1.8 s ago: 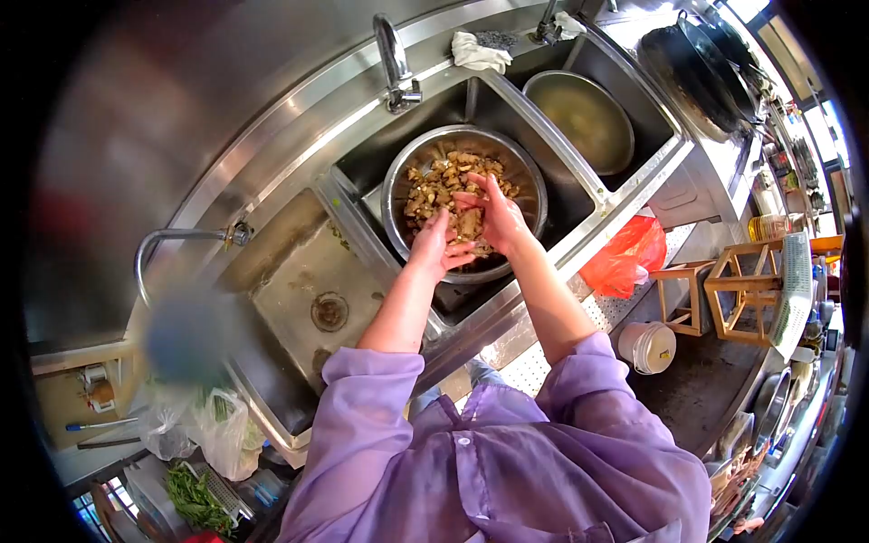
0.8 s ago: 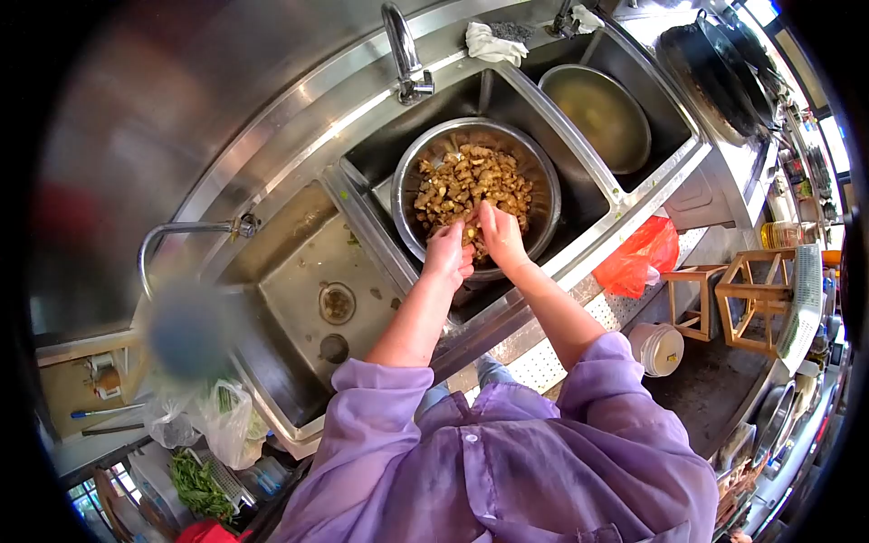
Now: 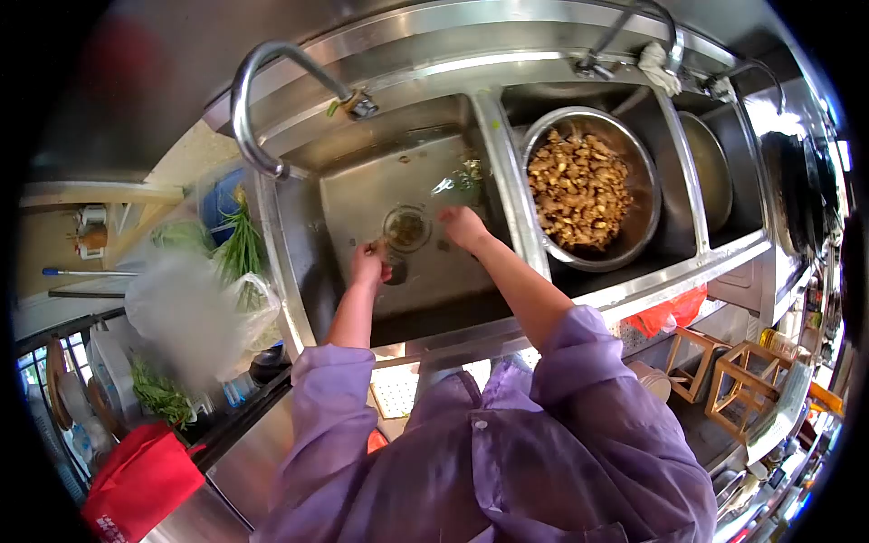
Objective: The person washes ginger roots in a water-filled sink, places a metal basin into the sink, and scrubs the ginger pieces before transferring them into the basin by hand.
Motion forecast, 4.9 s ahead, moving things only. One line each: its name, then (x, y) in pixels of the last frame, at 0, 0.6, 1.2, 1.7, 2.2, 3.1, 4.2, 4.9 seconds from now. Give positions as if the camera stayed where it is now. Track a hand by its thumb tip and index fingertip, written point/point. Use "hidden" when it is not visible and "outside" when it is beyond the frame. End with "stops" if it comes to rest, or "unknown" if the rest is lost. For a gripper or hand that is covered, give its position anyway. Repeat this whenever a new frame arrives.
round metal sink stopper: (395, 271) hidden hidden (408, 254) (406, 235) (406, 235) (406, 235) (389, 250)
knobby ginger chunks: hidden (400, 265) (404, 242) (549, 192) hidden hidden hidden hidden
left hand: (385, 242)/(381, 247) (394, 250)/(399, 267) (385, 225)/(397, 228) (396, 274)/(391, 257) (390, 282)/(393, 279) (386, 262)/(390, 263) (399, 265)/(403, 266) (398, 265)/(409, 252)
right hand: (454, 221)/(449, 219) (399, 249)/(400, 264) (417, 226)/(409, 243) (562, 180)/(544, 199) (481, 234)/(485, 226) (438, 320)/(428, 314) (475, 204)/(480, 191) (449, 293)/(454, 294)

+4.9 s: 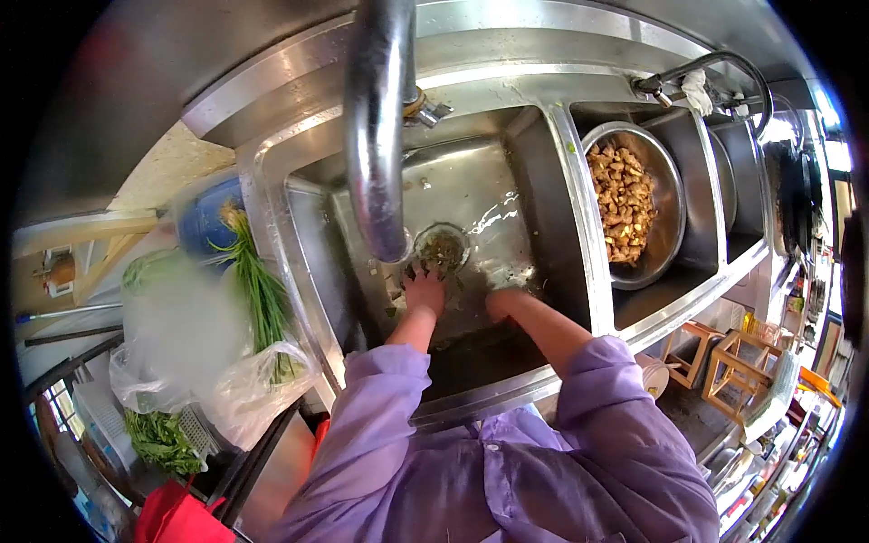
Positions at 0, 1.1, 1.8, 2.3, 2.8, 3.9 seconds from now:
round metal sink stopper: (422, 276) (410, 305) hidden hidden hidden hidden
left hand: (437, 293)/(446, 276) (443, 341)/(434, 325) (432, 336)/(431, 324) (434, 341)/(429, 328) (437, 334)/(431, 322) (404, 295)/(420, 295)
right hand: (494, 320)/(497, 319) (518, 222)/(518, 210) (429, 256)/(436, 246) (431, 257)/(433, 244) (438, 258)/(432, 245) (424, 280)/(422, 273)

